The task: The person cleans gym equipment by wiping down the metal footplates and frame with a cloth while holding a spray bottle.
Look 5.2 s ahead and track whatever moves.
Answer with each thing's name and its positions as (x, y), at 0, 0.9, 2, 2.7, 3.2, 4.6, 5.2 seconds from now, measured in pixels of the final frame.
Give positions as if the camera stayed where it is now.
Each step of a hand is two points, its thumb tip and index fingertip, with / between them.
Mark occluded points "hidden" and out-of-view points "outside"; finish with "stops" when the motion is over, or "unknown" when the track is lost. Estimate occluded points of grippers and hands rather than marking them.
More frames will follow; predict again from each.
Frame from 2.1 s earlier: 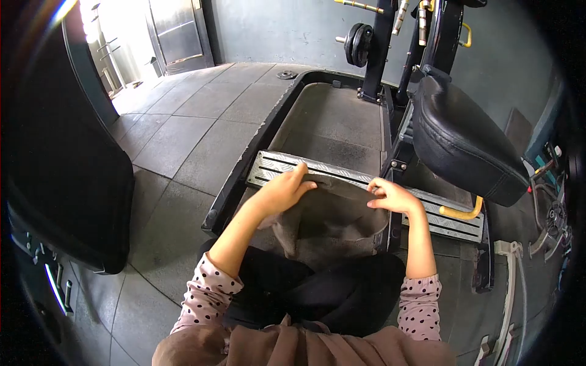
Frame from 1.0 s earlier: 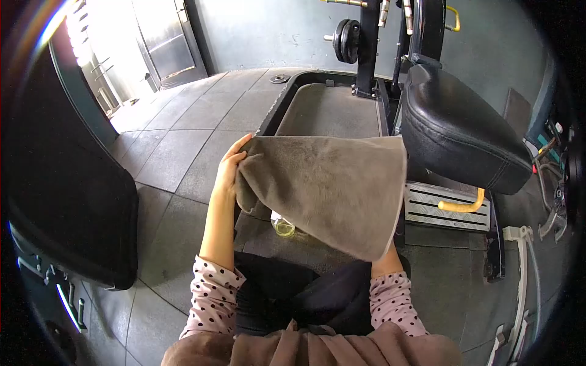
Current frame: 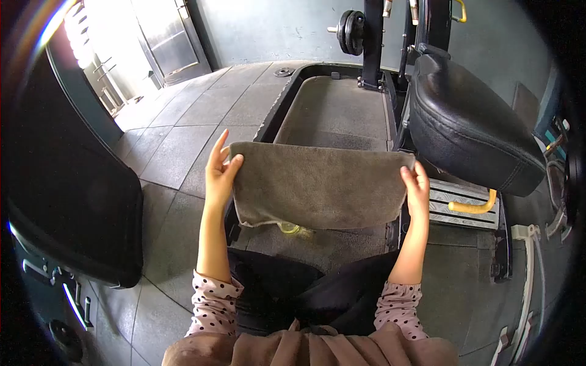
brown cleaning cloth: (319, 186) (349, 172) (471, 228) (473, 234) (413, 216) (396, 224) (401, 179)
spray bottle with white nozzle: (289, 227) (289, 227) (328, 217) (376, 229) (353, 224) stops
left hand: (243, 160)/(230, 134) (340, 185)/(369, 156) (329, 217)/(330, 202) (381, 225)/(381, 216) (353, 225)/(353, 213) (355, 228)/(354, 215) (357, 227)/(355, 213)
right hand: (402, 169)/(405, 156) (370, 176)/(346, 178) (488, 228)/(484, 217) (488, 236)/(485, 224) (403, 214)/(414, 198) (399, 225)/(398, 212) (395, 174)/(396, 166)

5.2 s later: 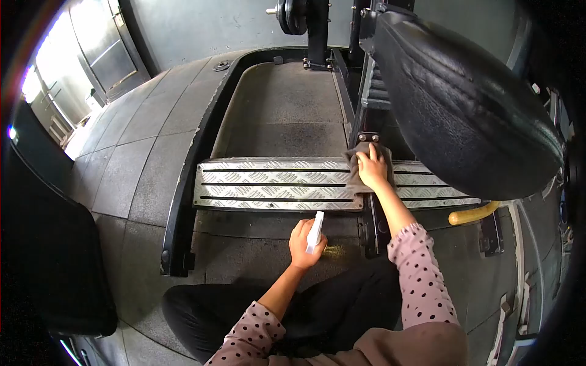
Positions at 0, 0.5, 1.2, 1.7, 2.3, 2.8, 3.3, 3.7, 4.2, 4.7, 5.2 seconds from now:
brown cleaning cloth: (366, 167) (369, 223) (369, 178) (376, 236) (371, 166) (371, 224) (369, 179) (385, 219) (371, 213) (382, 238) (379, 231)
right hand: (359, 161)/(358, 152) (371, 232)/(368, 213) (363, 182)/(359, 166) (383, 245)/(383, 224) (357, 154)/(363, 139) (374, 241)/(367, 222) (360, 184)/(359, 167) (368, 245)/(368, 243) (378, 209)/(372, 191) (394, 245)/(391, 228) (392, 232)/(388, 216)

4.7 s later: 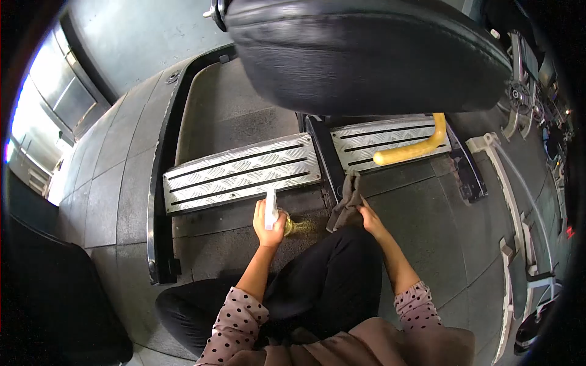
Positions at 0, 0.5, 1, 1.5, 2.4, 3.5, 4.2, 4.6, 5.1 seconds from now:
brown cleaning cloth: (346, 203) (342, 197) (391, 241) (397, 224) (334, 76) (305, 53) (319, 53) (312, 57) (323, 58)
spray bottle with white nozzle: (276, 216) (274, 214) (282, 200) (296, 166) (260, 202) (271, 204) stops
left hand: (280, 213)/(273, 202) (277, 213)/(270, 198) (286, 190)/(279, 174) (300, 148)/(296, 136) (265, 203)/(261, 192) (273, 203)/(269, 188) stops
right hand: (360, 208)/(354, 192) (354, 195)/(348, 180) (411, 243)/(403, 231) (416, 216)/(408, 201) (335, 52)/(357, 52) (291, 44)/(321, 39) (328, 33)/(343, 34) (305, 43)/(342, 34) (327, 38)/(342, 34)

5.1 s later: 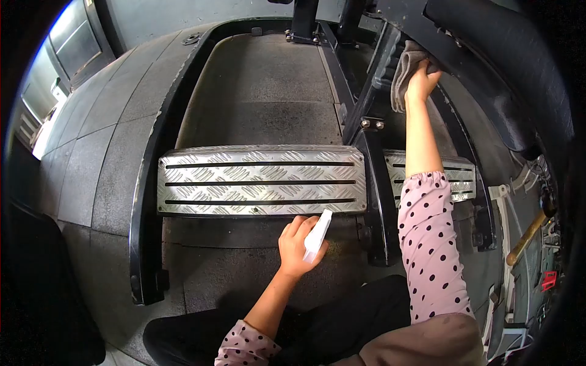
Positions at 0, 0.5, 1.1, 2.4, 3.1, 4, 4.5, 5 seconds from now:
brown cleaning cloth: (407, 71) (398, 67) (402, 65) (366, 104) (414, 127) (448, 165) (375, 41) (355, 124)
spray bottle with white nozzle: (317, 238) (317, 238) (319, 235) (322, 237) (324, 235) (317, 223) (322, 231) (328, 238)
left hand: (323, 240)/(319, 220) (324, 240)/(320, 220) (326, 238)/(319, 217) (327, 239)/(322, 218) (328, 240)/(321, 217) (326, 228)/(332, 215) (328, 235)/(331, 219) (331, 239)/(334, 225)
right hand: (424, 53)/(435, 54) (407, 47)/(423, 56) (390, 60)/(417, 65) (366, 121)/(371, 97) (431, 122)/(421, 111) (424, 182)/(433, 165) (371, 57)/(366, 30) (342, 133)/(343, 122)

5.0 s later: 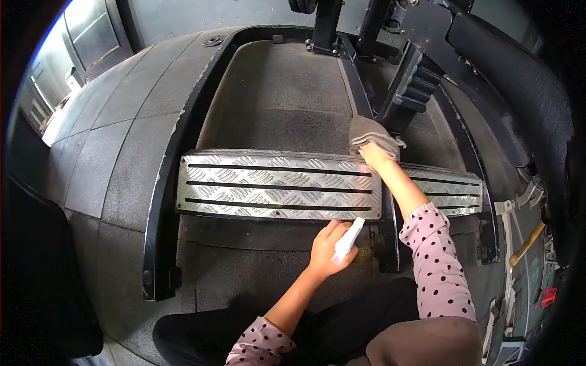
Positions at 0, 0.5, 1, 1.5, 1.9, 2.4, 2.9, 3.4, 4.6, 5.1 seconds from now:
brown cleaning cloth: (374, 136) (397, 78) (386, 115) (368, 132) (391, 122) (422, 153) (394, 133) (400, 142) (393, 191) (389, 165)
spray bottle with white nozzle: (347, 242) (354, 245) (355, 247) (357, 248) (353, 249) (355, 244) stops
left hand: (350, 244)/(353, 230) (353, 246)/(357, 232) (355, 249)/(358, 231) (356, 250)/(359, 231) (354, 250)/(358, 234) (355, 248)/(358, 230) stops
right hand: (360, 145)/(361, 134) (385, 78)/(393, 63) (363, 139)/(368, 119) (357, 146)/(359, 145) (389, 137)/(379, 127) (430, 150)/(434, 136) (394, 154)/(387, 137) (395, 153)/(396, 136) (387, 203)/(386, 189) (378, 161)/(377, 150)

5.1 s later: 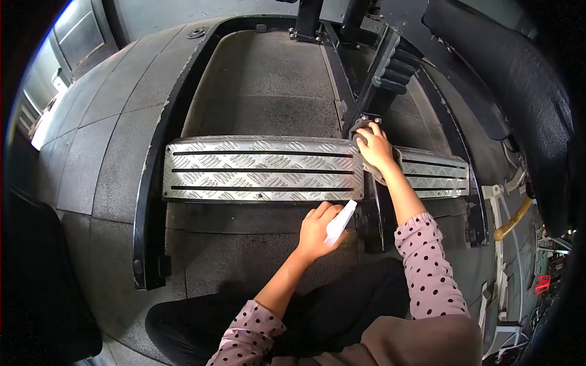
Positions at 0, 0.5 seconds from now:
brown cleaning cloth: (371, 146) (381, 212)
right hand: (359, 142)/(358, 132) (381, 228)/(375, 213)

